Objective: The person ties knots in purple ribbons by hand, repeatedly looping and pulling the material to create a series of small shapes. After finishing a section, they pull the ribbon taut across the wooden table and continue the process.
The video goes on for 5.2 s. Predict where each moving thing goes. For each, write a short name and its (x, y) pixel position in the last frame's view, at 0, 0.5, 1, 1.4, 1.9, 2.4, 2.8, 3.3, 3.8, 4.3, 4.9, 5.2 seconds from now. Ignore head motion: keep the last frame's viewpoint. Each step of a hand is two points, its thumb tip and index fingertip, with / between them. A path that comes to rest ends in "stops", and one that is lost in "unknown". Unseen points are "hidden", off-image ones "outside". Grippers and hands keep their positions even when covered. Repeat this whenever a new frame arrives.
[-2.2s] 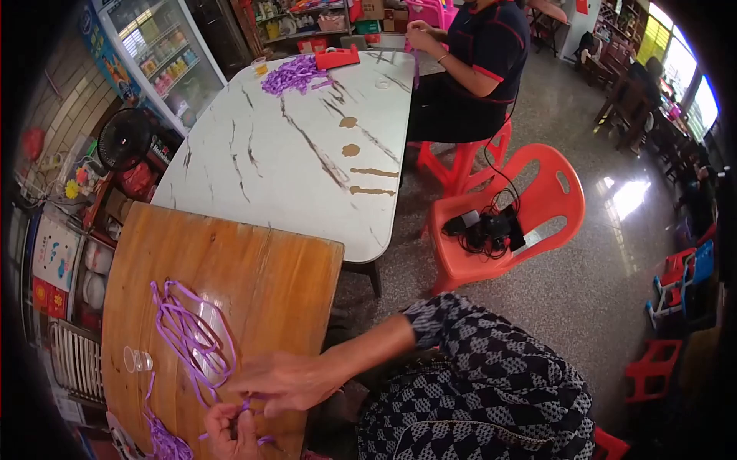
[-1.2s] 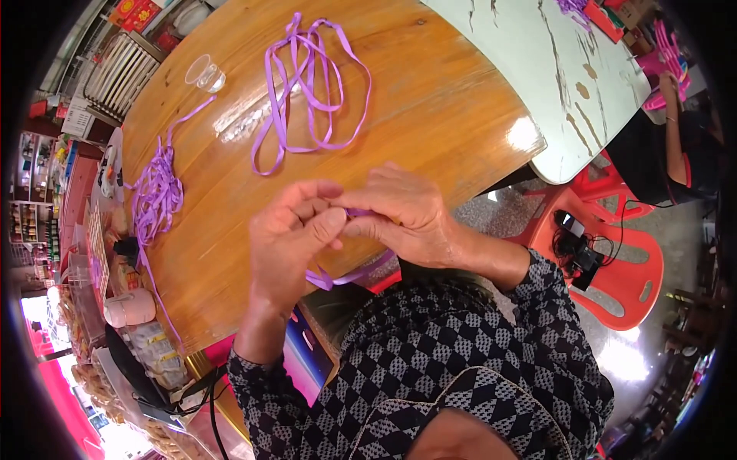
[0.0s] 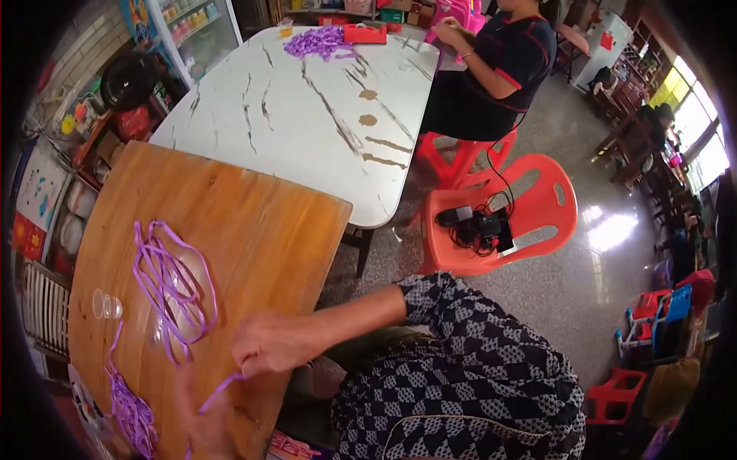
purple ribbon: (219, 392) (242, 360) (211, 445) (208, 457) (219, 438) (217, 451) (222, 456) (239, 386) outside (228, 451) (250, 401) (251, 392)
left hand: (215, 395)/(187, 373) (235, 381)/(244, 385) (234, 394)/(241, 394) (212, 411)/(211, 395) (255, 394)/(253, 388) (247, 398)/(240, 394) (231, 397)/(225, 393) (229, 390)/(225, 382) (247, 401)/(254, 399) (239, 385)/(244, 383) (232, 382)/(239, 388) (240, 379)/(246, 380)
right hand: (248, 371)/(253, 366) (250, 343)/(244, 339) (246, 368)/(240, 367) (254, 376)/(251, 374) (243, 390)/(236, 386) (227, 390)/(230, 384) (226, 385)/(228, 382) (232, 380)/(233, 377) (250, 391)/(245, 389) (255, 377)/(245, 373) (250, 388)/(254, 380) (252, 383)/(253, 372)

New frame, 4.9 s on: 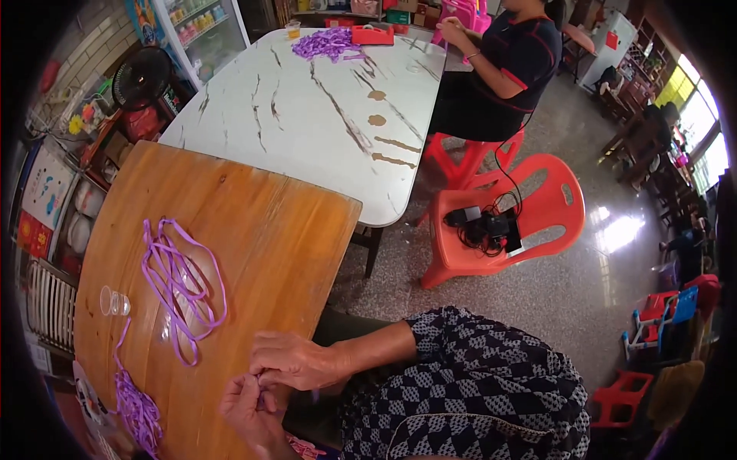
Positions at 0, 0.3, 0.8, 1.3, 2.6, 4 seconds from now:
purple ribbon: (260, 393) (262, 385) (261, 392) (265, 403) (281, 386) (284, 391)
left hand: (243, 374)/(250, 380) (251, 371)/(258, 372) (235, 394)/(230, 386) (226, 413)/(219, 405) (278, 388)/(275, 383) (289, 392)/(283, 383)
right hand: (261, 380)/(266, 372) (263, 375)/(266, 364) (268, 386)/(273, 378) (295, 384)/(295, 376) (293, 388)/(274, 379) (295, 389)/(283, 384)

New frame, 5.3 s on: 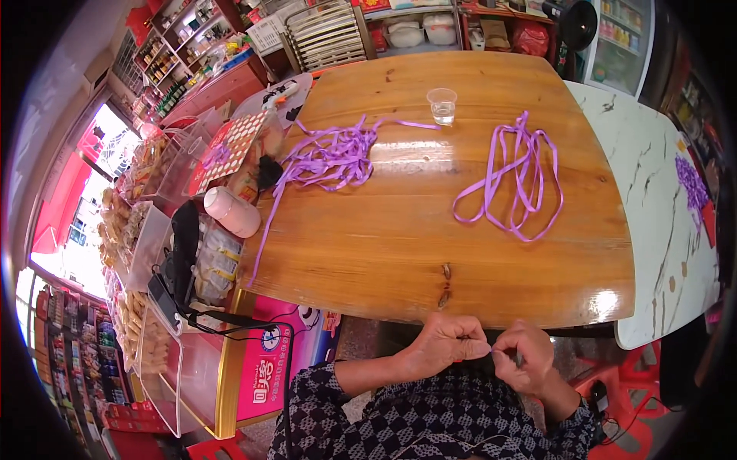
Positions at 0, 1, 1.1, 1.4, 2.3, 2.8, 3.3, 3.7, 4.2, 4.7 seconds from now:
purple ribbon: (492, 348) (428, 274) (427, 273) (409, 280) (408, 310) (410, 316) (408, 316) (406, 316) (483, 309) (453, 321)
left hand: (487, 347)/(481, 348) (285, 197)/(293, 199) (284, 197)/(291, 199) (382, 227)/(360, 194) (475, 321)/(481, 298) (476, 320)/(474, 308) (468, 304)/(468, 308) (470, 308)/(473, 307) (474, 305)/(479, 300) (428, 281)/(432, 272)
right hand: (498, 349)/(502, 349) (520, 306)/(519, 304) (521, 305)/(521, 302) (489, 310)/(490, 307) (488, 334)/(493, 324) (486, 314)/(485, 309) (474, 325)/(487, 304) (479, 323)/(489, 310) (488, 318)/(491, 314) (484, 339)/(493, 337)

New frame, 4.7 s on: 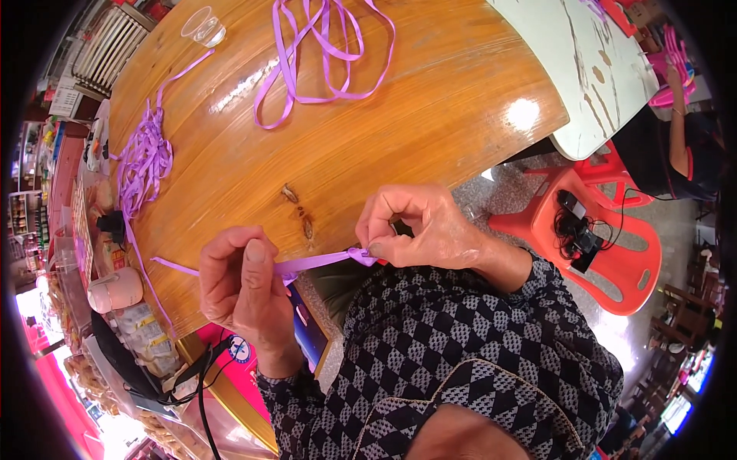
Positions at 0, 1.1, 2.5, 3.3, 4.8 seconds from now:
purple ribbon: (313, 262) (351, 230) (349, 248) (362, 242) (361, 229)
left hand: (243, 243)/(241, 229) (340, 237)/(342, 234) (333, 240)/(335, 232) (351, 250)/(349, 240) (354, 243)/(352, 226)
right hand: (377, 248)/(385, 241) (360, 243)/(341, 209) (360, 244)/(358, 233) (366, 249)/(364, 234) (371, 216)/(372, 220)

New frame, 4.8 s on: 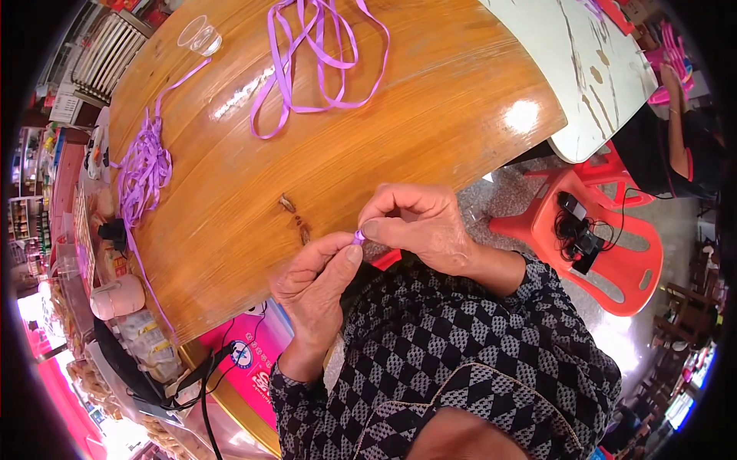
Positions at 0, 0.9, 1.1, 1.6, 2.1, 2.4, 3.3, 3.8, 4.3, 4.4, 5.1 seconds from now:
purple ribbon: (358, 238) (353, 248) (353, 247) (363, 247) (365, 246) (360, 262) (369, 254) (385, 271) (389, 230) (407, 228) (454, 212)
left hand: (352, 251)/(350, 235) (347, 254)/(347, 247) (346, 252)/(346, 246) (355, 259)/(355, 245) (354, 249)/(356, 244) (354, 261)/(355, 261) (356, 260)/(349, 257) (379, 284)/(372, 280) (357, 275)/(355, 264) (348, 286)/(348, 274) (359, 276)/(373, 282)
right hand: (368, 225)/(369, 228) (367, 233)/(364, 235) (368, 239)/(359, 237) (372, 238)/(374, 237) (367, 258)/(355, 230) (374, 262)/(381, 251) (387, 253)/(383, 240) (401, 241)/(400, 244) (438, 186)/(436, 178) (489, 144)/(486, 137) (380, 285)/(367, 270)

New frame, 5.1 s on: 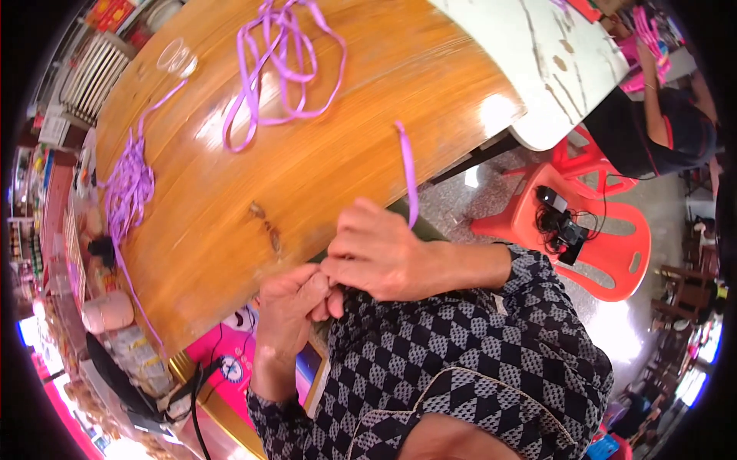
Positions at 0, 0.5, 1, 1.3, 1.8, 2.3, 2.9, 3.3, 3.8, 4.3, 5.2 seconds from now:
purple ribbon: (412, 207) (331, 250) (303, 235) (313, 220) (306, 184) (308, 189) (289, 180) (290, 148) (292, 135) (299, 131) (305, 129)
left hand: (324, 275)/(340, 282) (271, 289)/(281, 294) (205, 280)/(214, 279) (206, 274)/(215, 275) (170, 288)/(177, 291) (150, 295)/(161, 304) (145, 269)/(148, 259) (262, 239)/(266, 222) (280, 235)/(272, 232) (298, 247)/(292, 238) (304, 246)/(297, 238)
right hand: (345, 283)/(330, 268) (389, 225)/(383, 211) (395, 181)/(386, 168) (378, 203)/(361, 174) (506, 90)/(500, 81) (538, 83)/(532, 81) (479, 71)/(465, 59) (333, 190)/(317, 178) (321, 223)/(309, 209) (322, 237)/(310, 223) (329, 231)/(318, 222)

